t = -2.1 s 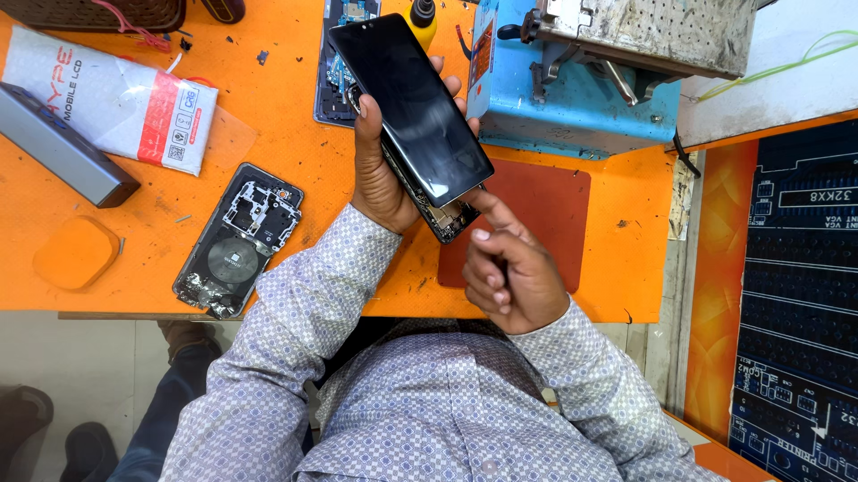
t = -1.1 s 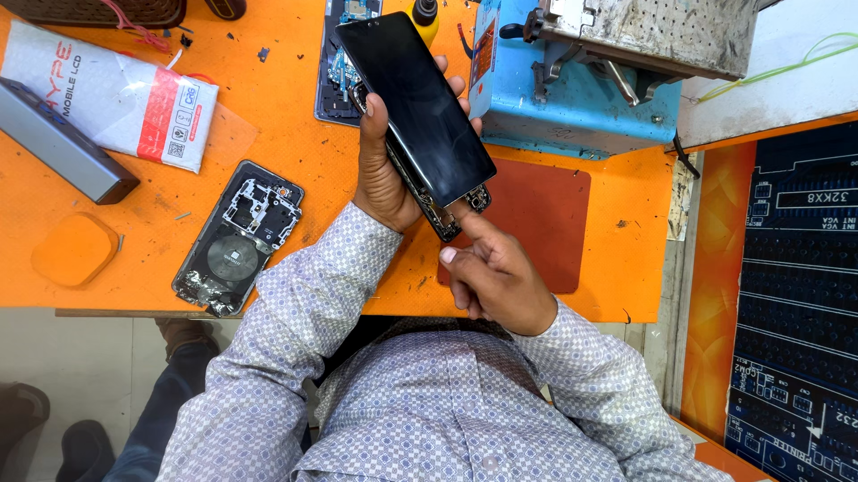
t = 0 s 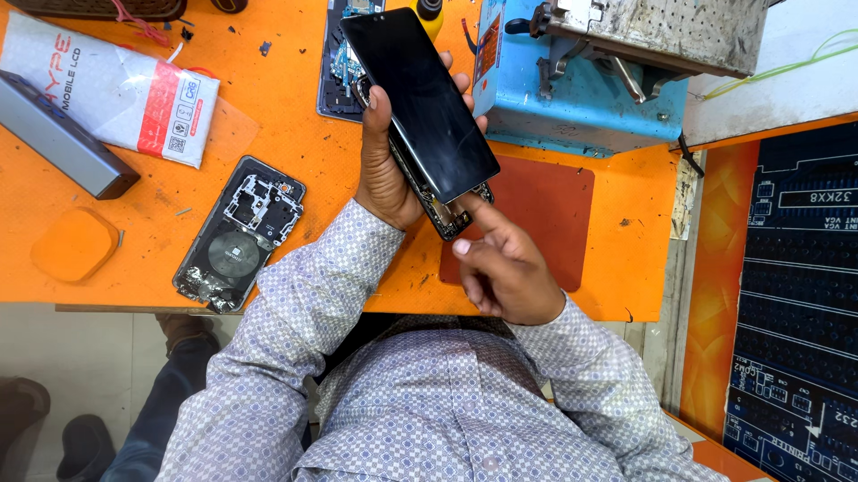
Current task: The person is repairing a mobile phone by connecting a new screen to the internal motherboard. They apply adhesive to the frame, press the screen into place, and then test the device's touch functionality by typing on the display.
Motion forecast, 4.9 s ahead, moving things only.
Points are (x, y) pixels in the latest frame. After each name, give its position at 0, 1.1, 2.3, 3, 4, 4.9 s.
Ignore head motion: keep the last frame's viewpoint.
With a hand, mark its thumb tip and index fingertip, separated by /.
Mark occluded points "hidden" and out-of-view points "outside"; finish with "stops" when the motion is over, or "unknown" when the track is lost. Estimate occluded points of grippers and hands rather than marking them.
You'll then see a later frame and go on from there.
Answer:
right hand: (461, 244)/(451, 193) (466, 244)/(492, 177) (461, 234)/(456, 193) (476, 227)/(453, 186) (471, 226)/(451, 192) (460, 235)/(450, 194)

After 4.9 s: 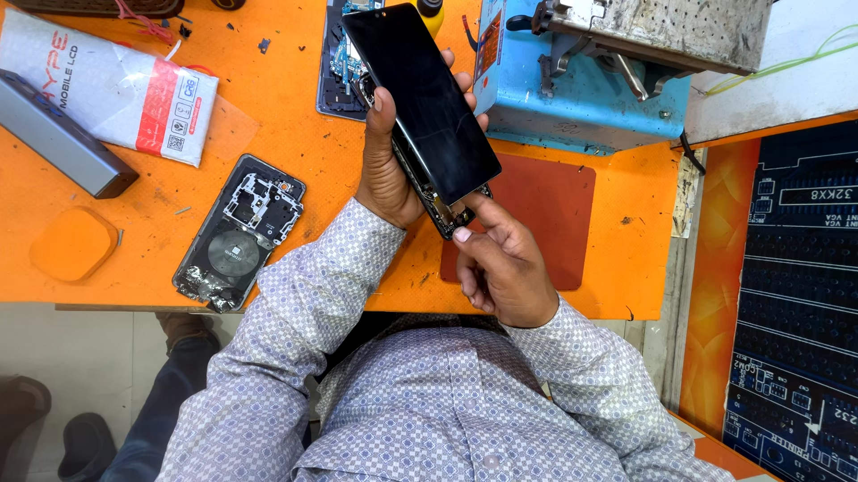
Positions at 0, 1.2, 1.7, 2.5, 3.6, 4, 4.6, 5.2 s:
left hand: (374, 93)/(445, 57) (390, 116)/(427, 46) unknown
right hand: (461, 233)/(450, 191) (468, 228)/(450, 178) (465, 229)/(441, 184) (471, 217)/(443, 171) (447, 211)/(445, 178) (430, 237)/(427, 191) (464, 187)/(467, 180) (480, 224)/(447, 175)

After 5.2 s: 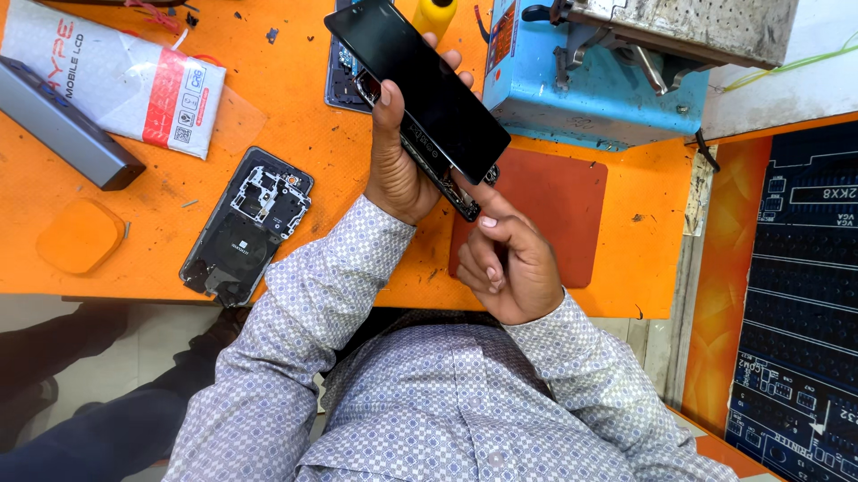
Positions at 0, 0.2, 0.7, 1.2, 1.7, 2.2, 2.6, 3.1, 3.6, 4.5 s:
left hand: (383, 90)/(426, 41) (399, 103)/(425, 38) (411, 119)/(416, 39) (419, 126)/(417, 39) (424, 132)/(416, 48) (423, 130)/(414, 41) (425, 132)/(419, 50) (430, 136)/(416, 52) stops
right hand: (491, 222)/(458, 170) (488, 226)/(456, 166) (469, 234)/(449, 170) (469, 233)/(450, 169) (469, 227)/(448, 165) (490, 222)/(455, 172) (471, 235)/(455, 170) (487, 226)/(455, 175) (497, 218)/(454, 169) (472, 226)/(453, 172)

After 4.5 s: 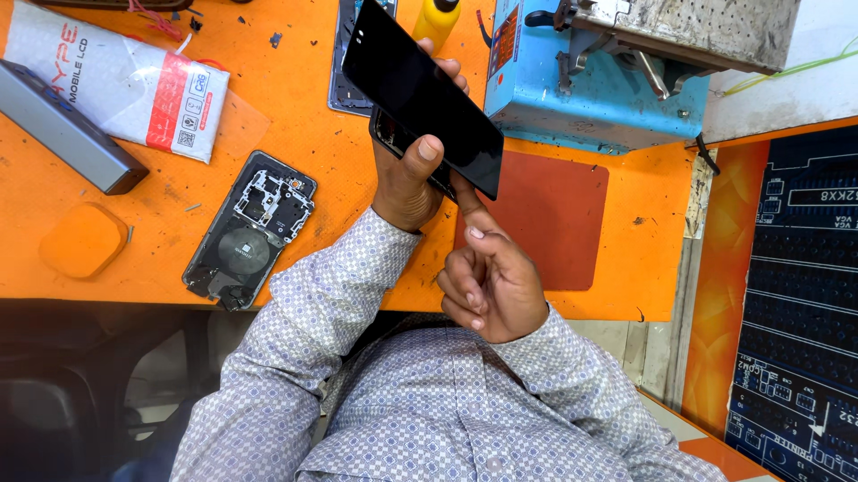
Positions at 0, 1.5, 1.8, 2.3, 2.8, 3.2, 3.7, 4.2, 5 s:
opened phone with loose black screen: (422, 104) (414, 102) (397, 96) (407, 103) (408, 105) (418, 107) (425, 114) (427, 116) hidden
white-handled blade tool: hidden hidden hidden hidden (540, 220) (544, 247) (508, 204) (512, 197) (507, 205)
left hand: (436, 143)/(422, 54) (414, 131)/(411, 47) (342, 86)/(408, 38) (336, 84)/(426, 49) (339, 87)/(431, 56) (349, 87)/(439, 59) (362, 89)/(446, 63) (367, 92)/(450, 65) unknown
right hand: (474, 229)/(454, 174) (502, 236)/(467, 193) (505, 182)/(506, 172) (487, 184)/(502, 170) (562, 252)/(553, 236) (558, 256)/(559, 230) (528, 211)/(529, 190) (527, 203)/(524, 181) (525, 211)/(524, 192)

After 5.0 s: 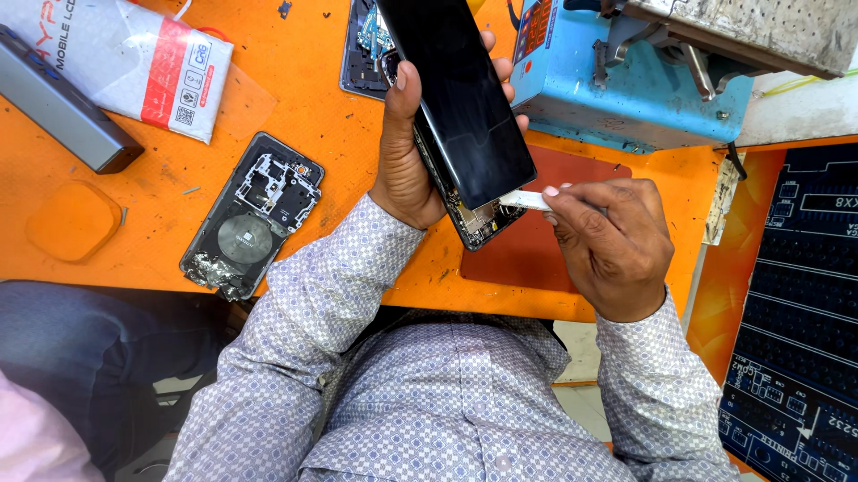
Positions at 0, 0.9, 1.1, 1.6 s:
opened phone with loose black screen: hidden (440, 95) (433, 87) (476, 94)
white-handled blade tool: (530, 201) (591, 200) (559, 177) hidden
right hand: (547, 209)/(550, 189) (601, 218)/(617, 199) (565, 188)/(590, 166) (474, 173)/(560, 27)

